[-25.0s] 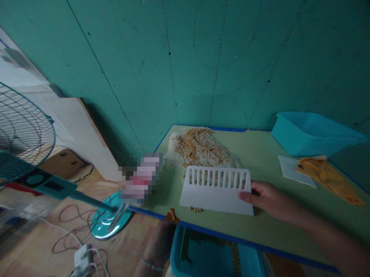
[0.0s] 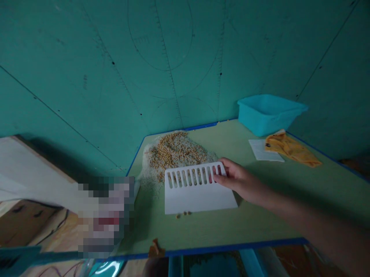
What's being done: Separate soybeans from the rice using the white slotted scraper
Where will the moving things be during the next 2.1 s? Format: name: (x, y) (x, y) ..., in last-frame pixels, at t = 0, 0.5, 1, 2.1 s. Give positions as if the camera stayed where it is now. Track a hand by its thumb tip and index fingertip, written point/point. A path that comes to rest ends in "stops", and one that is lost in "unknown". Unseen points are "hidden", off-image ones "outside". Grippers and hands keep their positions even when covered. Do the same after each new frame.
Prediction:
white slotted scraper: (198, 189) (200, 206) (201, 208) (204, 214)
teal plastic basket with perforated bottom: hidden (213, 275) outside outside
right hand: (211, 178)/(216, 174) (214, 196)/(217, 188) (216, 200)/(219, 192) (215, 204)/(217, 195)

